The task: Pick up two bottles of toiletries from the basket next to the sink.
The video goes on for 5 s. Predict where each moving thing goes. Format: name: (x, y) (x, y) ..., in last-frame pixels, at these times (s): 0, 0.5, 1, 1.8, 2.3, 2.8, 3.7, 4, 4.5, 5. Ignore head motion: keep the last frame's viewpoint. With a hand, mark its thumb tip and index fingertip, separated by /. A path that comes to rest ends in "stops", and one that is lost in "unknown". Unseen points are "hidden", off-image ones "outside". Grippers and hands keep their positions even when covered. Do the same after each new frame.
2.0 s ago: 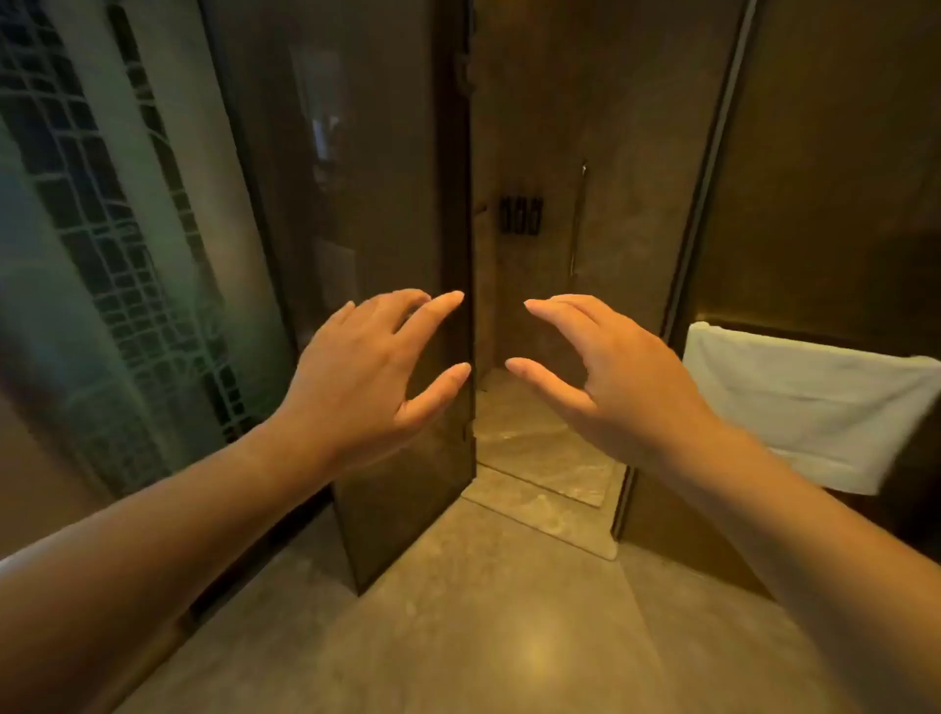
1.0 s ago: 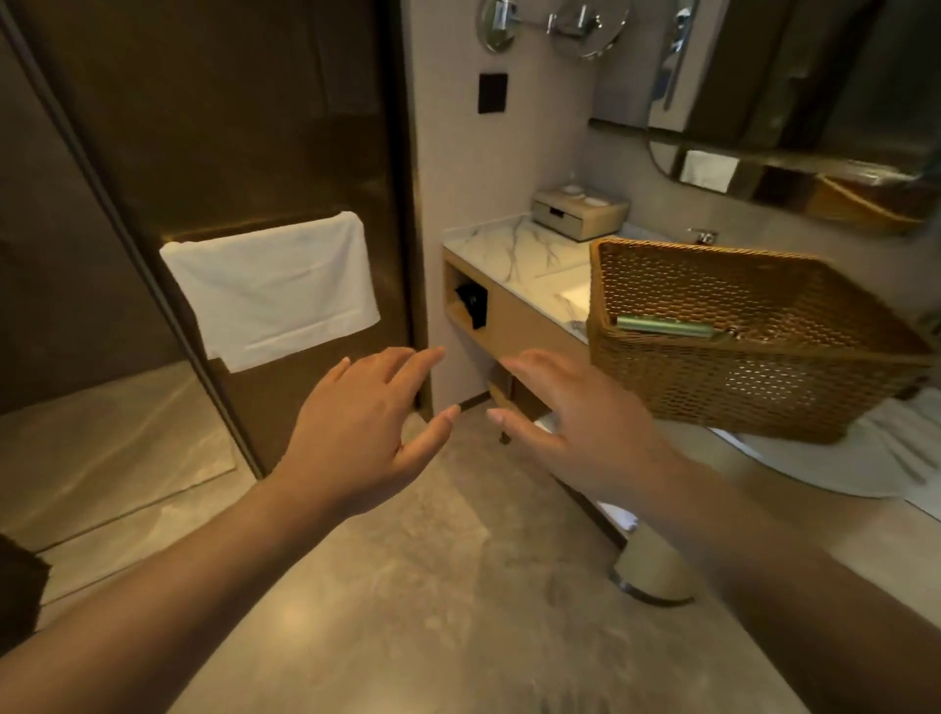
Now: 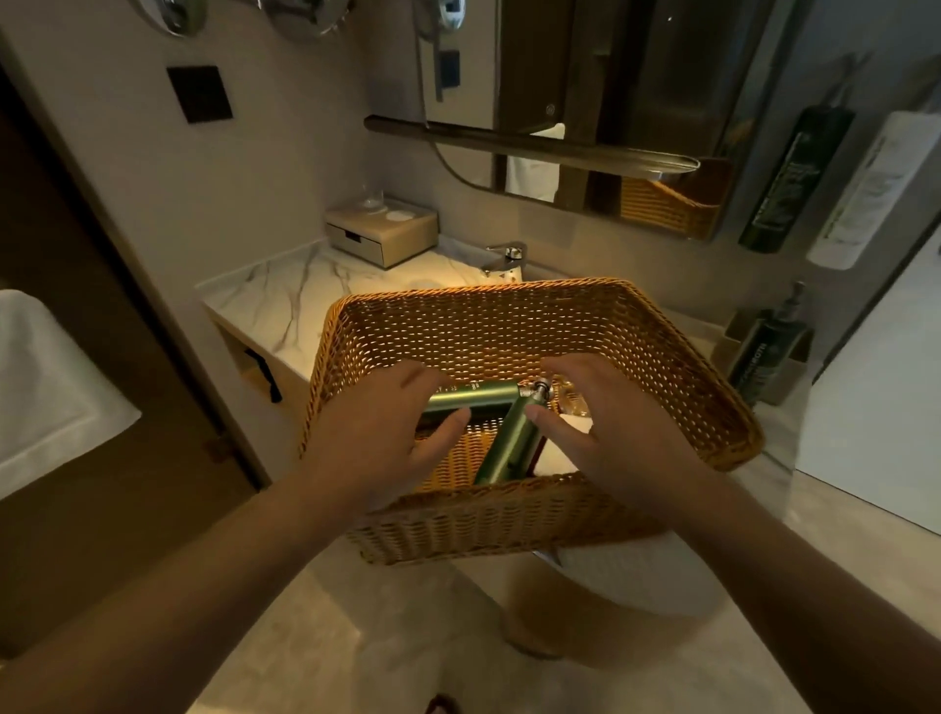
green shampoo pump bottle: (462, 402) (462, 402) (462, 402) (468, 398) (458, 412) (456, 428) (444, 454) stops
left hand: (468, 410)/(451, 376) (483, 328)/(478, 307) (467, 373)/(461, 346) (467, 396)/(465, 361) (455, 417)/(450, 380) (467, 424)/(463, 387) (460, 423)/(458, 378) (476, 406)/(473, 366) (474, 411)/(470, 377) (474, 415)/(465, 375)
right hand: (528, 404)/(538, 350) (496, 345)/(510, 317) (490, 386)/(500, 367) (497, 398)/(511, 376) (495, 424)/(501, 388) (503, 426)/(503, 387) (488, 424)/(499, 391) (489, 421)/(504, 392) (483, 422)/(502, 383) (480, 428)/(510, 378)

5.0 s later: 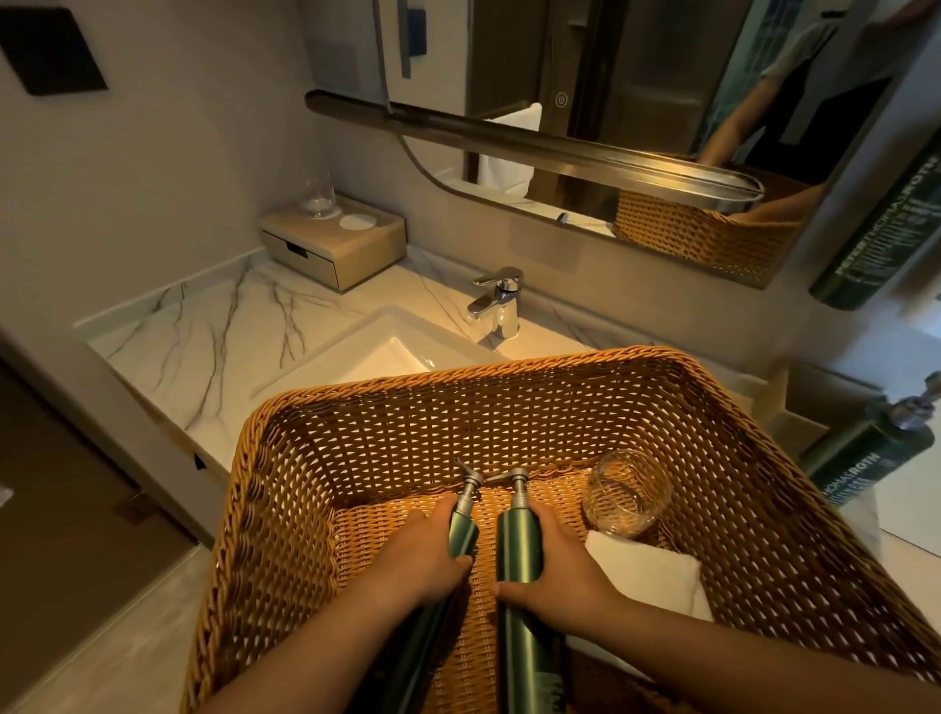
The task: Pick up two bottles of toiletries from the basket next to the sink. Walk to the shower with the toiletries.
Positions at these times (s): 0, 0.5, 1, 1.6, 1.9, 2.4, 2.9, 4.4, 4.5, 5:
green shampoo pump bottle: (432, 609) (433, 608) (453, 559) (454, 557) (463, 569) (573, 638) outside hidden hidden hidden
green body cleanser pump bottle: (526, 609) (526, 610) (542, 566) (555, 565) (567, 569) (665, 598) outside hidden hidden hidden
left hand: (474, 554)/(457, 483) (474, 571)/(451, 484) (490, 520)/(452, 436) (493, 503)/(448, 408) (499, 509)/(440, 406) (573, 532)/(496, 415) (762, 632)/(505, 404) unknown
right hand: (487, 587)/(521, 490) (486, 589)/(512, 495) (503, 557)/(520, 452) (520, 548)/(536, 431) (529, 555)/(543, 427) (621, 585)/(649, 392) outside unknown

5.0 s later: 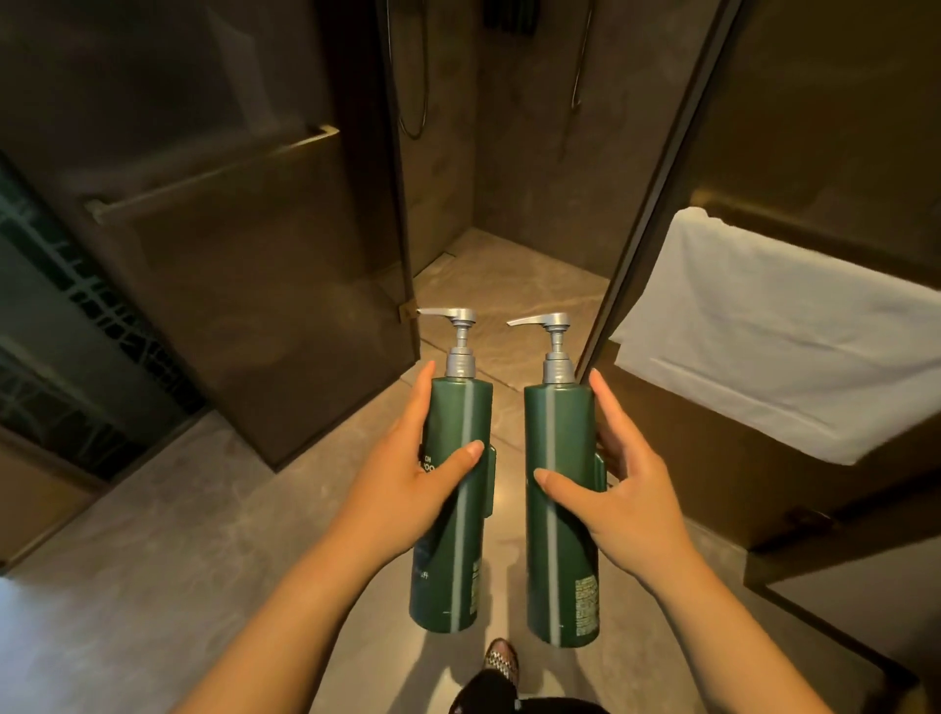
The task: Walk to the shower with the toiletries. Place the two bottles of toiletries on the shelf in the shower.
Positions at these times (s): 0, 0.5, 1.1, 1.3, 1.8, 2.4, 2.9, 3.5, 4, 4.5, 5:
green shampoo pump bottle: (453, 489) (426, 310) (426, 172) (452, 152) (492, 103) (484, 49) (457, 30) outside outside outside outside
green body cleanser pump bottle: (562, 496) (492, 301) (475, 165) (497, 145) (528, 93) (512, 41) (481, 21) outside outside outside outside
left hand: (482, 439)/(426, 347) (445, 284)/(409, 231) (440, 161)/(418, 117) (465, 138)/(446, 102) (498, 89)/(478, 65) (489, 37)/(472, 14) (459, 18)/outside outside outside outside outside
right hand: (533, 478)/(592, 369) (478, 299)/(503, 228) (467, 161)/(500, 113) (488, 140)/(517, 99) (520, 90)/(541, 55) (505, 39)/(520, 5) (473, 21)/outside outside outside outside outside

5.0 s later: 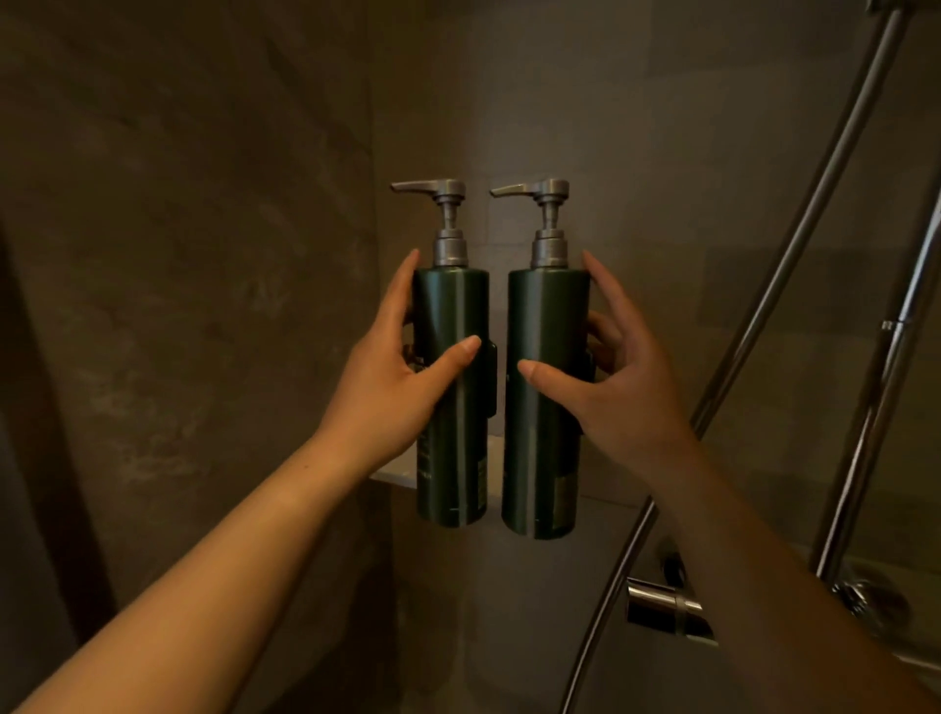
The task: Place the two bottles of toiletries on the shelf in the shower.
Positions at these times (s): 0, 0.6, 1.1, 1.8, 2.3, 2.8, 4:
green shampoo pump bottle: (451, 378) (450, 363) (448, 374) (444, 373) (438, 375) (438, 373) (427, 372)
green body cleanser pump bottle: (544, 383) (531, 356) (526, 364) (514, 371) (516, 371) (511, 371) (502, 369)
left hand: (476, 341)/(416, 238) (470, 336)/(420, 252) (467, 353)/(422, 275) (467, 363)/(414, 279) (452, 391)/(397, 302) (449, 408)/(401, 329) (446, 414)/(395, 344)
right hand: (525, 367)/(587, 248) (511, 346)/(558, 248) (506, 355)/(548, 264) (493, 375)/(535, 280) (500, 398)/(551, 303) (501, 402)/(527, 351) (483, 402)/(528, 339)

